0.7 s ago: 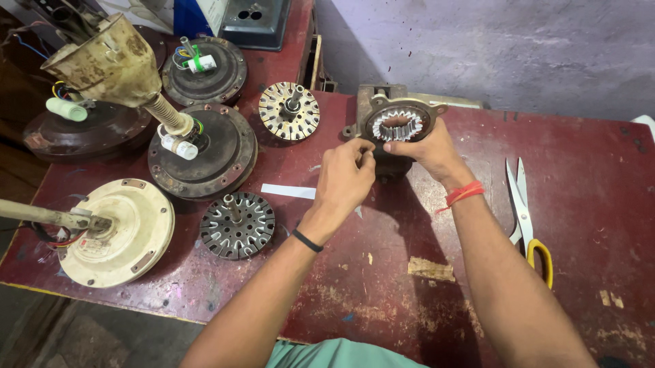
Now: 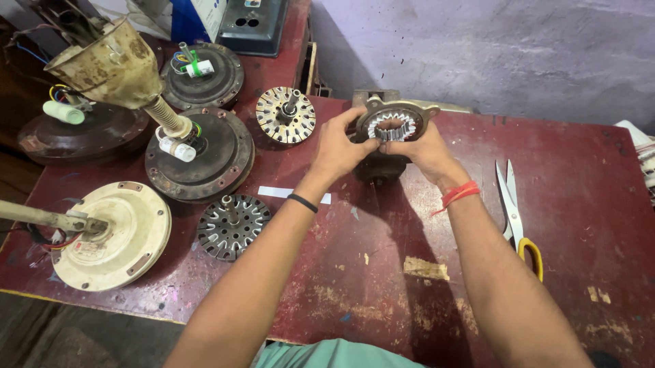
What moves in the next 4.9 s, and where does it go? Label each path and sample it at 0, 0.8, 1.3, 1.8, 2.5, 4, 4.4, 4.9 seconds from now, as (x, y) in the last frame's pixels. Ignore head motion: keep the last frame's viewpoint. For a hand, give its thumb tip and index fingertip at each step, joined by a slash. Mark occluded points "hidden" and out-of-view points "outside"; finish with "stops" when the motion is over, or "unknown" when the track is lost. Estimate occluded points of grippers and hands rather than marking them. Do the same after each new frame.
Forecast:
left hand: (378, 141)/(371, 114) (377, 144)/(374, 122) (377, 146)/(376, 127) (376, 147)/(374, 129) (376, 147)/(374, 132) (376, 141)/(376, 126) stops
right hand: (383, 149)/(384, 122) (387, 145)/(384, 127) (389, 146)/(386, 129) (390, 147)/(387, 128) (406, 149)/(432, 137) (376, 164)/(375, 154) (402, 139)/(407, 136) (396, 127)/(401, 125)

